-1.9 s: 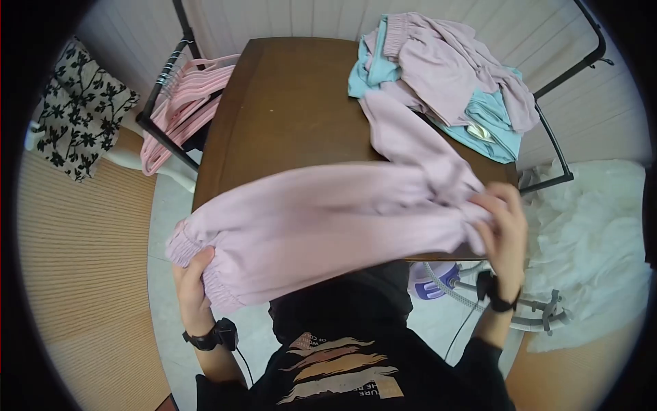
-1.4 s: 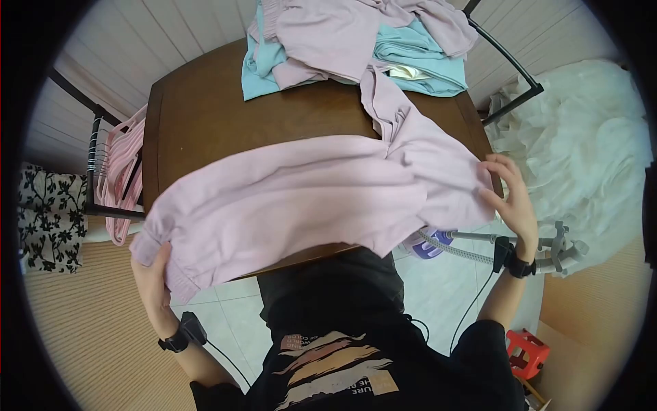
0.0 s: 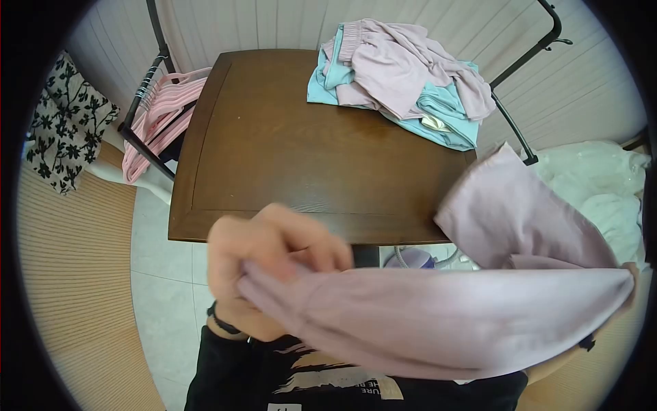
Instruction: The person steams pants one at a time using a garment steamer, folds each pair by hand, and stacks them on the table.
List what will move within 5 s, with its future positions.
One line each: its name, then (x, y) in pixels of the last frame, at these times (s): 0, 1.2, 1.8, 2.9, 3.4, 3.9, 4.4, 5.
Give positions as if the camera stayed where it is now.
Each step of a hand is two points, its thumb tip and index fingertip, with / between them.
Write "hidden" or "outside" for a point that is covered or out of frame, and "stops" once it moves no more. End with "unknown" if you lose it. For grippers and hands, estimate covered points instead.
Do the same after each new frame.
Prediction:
pink pants: (462, 313) (371, 170) (322, 156) stops
white garment steamer head: (525, 299) (525, 299) (525, 299) (534, 311) (540, 129) (229, 145) (475, 168) (221, 150)
left hand: (310, 287)/(270, 254) (187, 162)/(186, 132) (218, 181)/(209, 148) (192, 180)/(177, 164) (193, 185)/(155, 171) (211, 192)/(170, 172) (209, 188)/(179, 166) (213, 202)/(161, 175)
right hand: (622, 276)/(623, 264) (459, 202)/(469, 179) (454, 211)/(469, 184) (503, 306)/(501, 311) (519, 200)/(534, 190) (289, 159)/(288, 142) (507, 206)/(509, 187) (286, 174)/(281, 153)

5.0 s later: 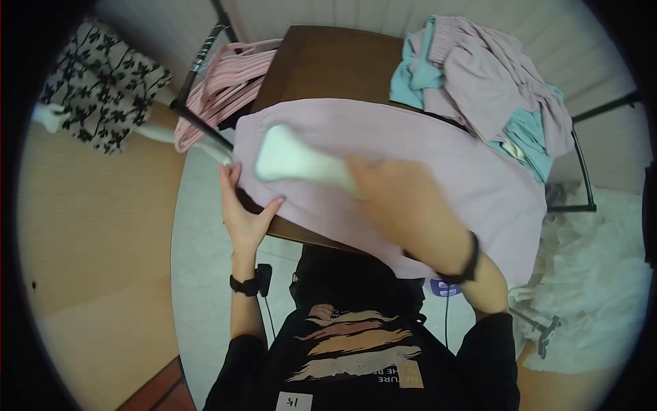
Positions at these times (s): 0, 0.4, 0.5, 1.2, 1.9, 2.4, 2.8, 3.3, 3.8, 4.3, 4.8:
pink pants: (385, 142) (385, 142) (385, 142) (385, 142) (385, 142) (385, 142) (385, 142) (385, 142) (385, 142) (385, 142) (424, 192)
white garment steamer head: (296, 161) (456, 183) (514, 210) (292, 181) (538, 241) (325, 212) (505, 283) (562, 361) (546, 345) stops
left hand: (277, 197)/(221, 164) (279, 198)/(253, 162) (279, 197)/(253, 162) (285, 211)/(239, 164) (286, 208)/(248, 162) (284, 226)/(242, 168) (282, 214)/(255, 166) (278, 202)/(258, 168) (278, 207)/(262, 170) (221, 178)/(217, 169) (259, 170)/(244, 165)
right hand: (366, 197)/(364, 174) (499, 242)/(504, 211) (533, 266)/(543, 240) (355, 215)/(355, 196) (536, 298)/(549, 287) (375, 244)/(379, 228) (505, 337)/(517, 327) (528, 363)/(527, 366) (516, 339)/(513, 343) (522, 311)/(538, 324) (495, 236)/(513, 214)

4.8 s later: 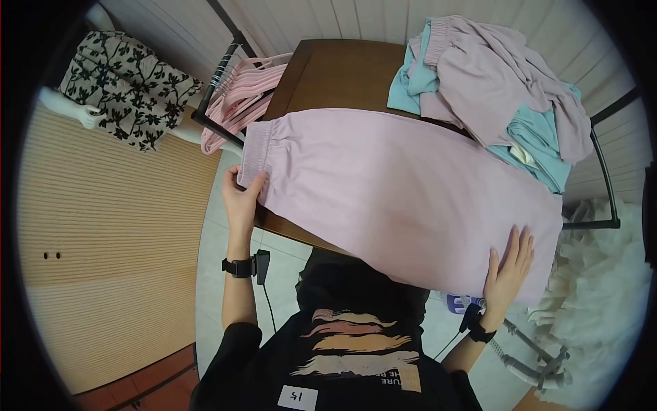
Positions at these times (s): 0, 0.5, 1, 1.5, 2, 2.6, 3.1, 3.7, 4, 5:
pink pants: (395, 195) (390, 202) (371, 216) (366, 210) (357, 190) (420, 185) (406, 202) (422, 220) (425, 218) (361, 170)
left hand: (262, 173)/(251, 168) (210, 163)/(227, 157) (164, 192)/(178, 182) (165, 186)/(176, 178) (124, 177)/(139, 162) (469, 290)/(494, 219) (386, 252)/(415, 228) (350, 156)/(344, 142) (299, 210)/(292, 200) (289, 238)/(289, 226)
right hand: (497, 250)/(517, 226) (490, 260)/(511, 232) (505, 242)/(520, 216) (522, 236)/(532, 210) (467, 228)/(491, 195) (554, 278)/(535, 248) (537, 254)/(551, 237) (503, 252)/(531, 240) (502, 233)/(523, 199) (401, 285)/(394, 270)

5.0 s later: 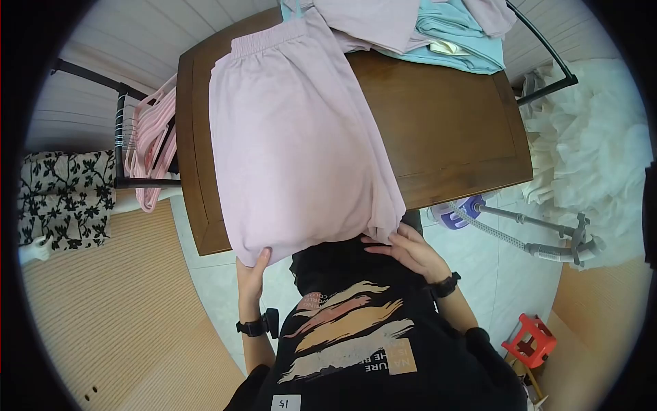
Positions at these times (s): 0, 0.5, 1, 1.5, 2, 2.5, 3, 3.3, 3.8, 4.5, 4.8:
pink pants: (298, 144) (300, 157) (297, 157) (301, 161) (299, 161) (307, 196) (284, 226) (294, 208) (304, 224) (299, 292) (268, 197)
left hand: (257, 245)/(253, 234) (259, 262)/(263, 259) (256, 256)/(261, 255) (255, 260)/(258, 256) (251, 258)/(256, 254) (237, 311)/(226, 301) (233, 315)/(229, 311) (261, 306)/(253, 296) (261, 310)/(254, 304) (237, 385)/(239, 379) (185, 250)/(184, 244)
right hand: (388, 231)/(374, 220) (399, 243)/(387, 238) (409, 243)/(401, 240) (400, 254)/(407, 228) (391, 262)/(384, 252) (420, 279)/(428, 252) (466, 268)/(453, 252) (397, 275)/(388, 254) (390, 267)/(384, 260) (516, 330)/(526, 314) (474, 139)/(487, 130)

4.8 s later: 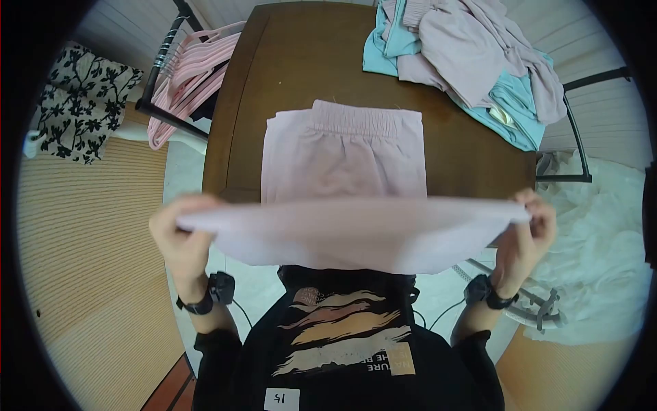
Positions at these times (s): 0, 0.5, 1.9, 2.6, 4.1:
pink pants: (347, 195) (357, 151) (285, 37) (289, 25) (299, 28)
pink pants: (467, 49) (467, 49) (467, 49) (467, 49) (487, 37)
left hand: (214, 212)/(214, 205) (308, 181)/(300, 133) (298, 50)/(293, 29) (301, 31)/(303, 14) (342, 192)/(339, 166)
right hand: (514, 210)/(525, 208) (403, 195)/(411, 149) (296, 59)/(299, 26) (308, 47)/(315, 15) (417, 17)/(416, 12)

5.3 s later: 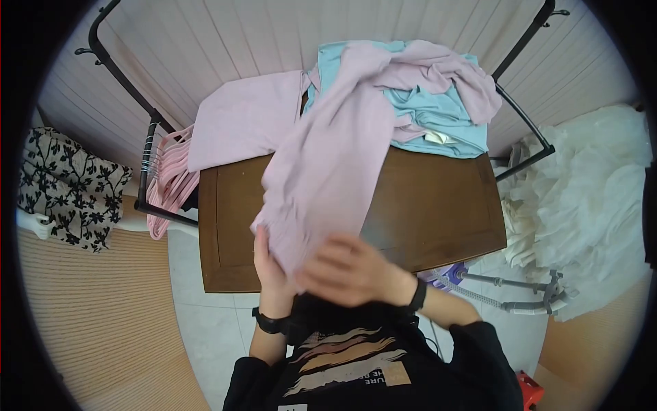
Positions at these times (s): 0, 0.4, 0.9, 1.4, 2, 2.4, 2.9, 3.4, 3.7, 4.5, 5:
pink pants: (334, 159) (326, 184) (327, 198) (325, 194) (383, 310) (361, 234) (354, 227) (357, 225) (352, 228) (329, 233) (307, 240)
left hand: (258, 225)/(289, 206) (253, 266)/(238, 247) (170, 299)/(159, 290) (169, 287)/(161, 283) (164, 305)/(145, 302) (195, 238)/(177, 218) (224, 250)/(217, 226) (194, 234)/(188, 227) (172, 251)/(165, 242) (152, 256)/(141, 251) (144, 253)/(140, 245)
right hand: (318, 284)/(309, 276) (316, 307)/(298, 300) (398, 194)/(381, 172) (425, 126)/(414, 113) (584, 189)/(588, 179) (505, 151)/(519, 149) (473, 215)/(474, 188) (484, 173)/(487, 164) (474, 171)/(478, 164) (481, 168)/(486, 157) (481, 213)/(478, 185)

